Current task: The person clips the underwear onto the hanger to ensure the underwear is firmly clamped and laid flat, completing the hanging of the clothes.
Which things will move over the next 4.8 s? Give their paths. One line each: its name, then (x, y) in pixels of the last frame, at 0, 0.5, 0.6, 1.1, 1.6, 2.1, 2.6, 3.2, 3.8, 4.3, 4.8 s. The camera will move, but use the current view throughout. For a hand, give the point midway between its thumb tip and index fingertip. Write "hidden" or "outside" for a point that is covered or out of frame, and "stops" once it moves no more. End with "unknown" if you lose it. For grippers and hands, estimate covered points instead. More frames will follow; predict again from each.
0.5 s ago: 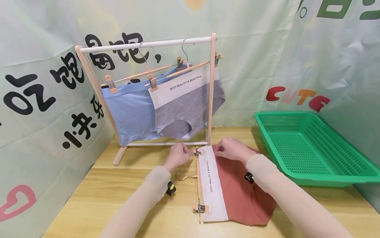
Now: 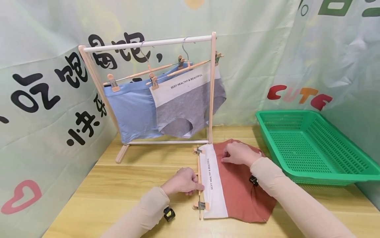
rust-red underwear with white waistband: (235, 182) (234, 182) (234, 181) (233, 184) (226, 177) (204, 164) (187, 157) (168, 146) (163, 124) (174, 114) (179, 106)
wooden clip hanger: (198, 177) (198, 175) (198, 174) (199, 170) (194, 160) (182, 140) (176, 128) (168, 112) (164, 91) (176, 75) (177, 69)
left hand: (202, 190) (203, 186) (203, 185) (203, 185) (192, 177) (175, 153) (166, 136) (154, 116) (150, 94) (155, 82) (159, 77)
right hand: (227, 161) (227, 162) (227, 162) (226, 162) (230, 147) (231, 119) (222, 93) (217, 80) stops

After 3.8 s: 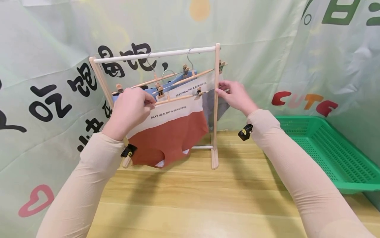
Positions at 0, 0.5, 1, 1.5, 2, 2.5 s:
rust-red underwear with white waistband: (169, 132) (179, 123) (184, 115) (184, 110) (194, 109) (196, 108)
wooden clip hanger: (170, 100) (181, 86) (183, 79) (185, 78) (195, 73) (197, 76)
gray underwear on clip hanger: (190, 91) (190, 91) (190, 91) (172, 107) (162, 115) (155, 100)
left hand: (157, 104) (161, 92) (165, 87) (168, 85) (180, 79) (187, 81)

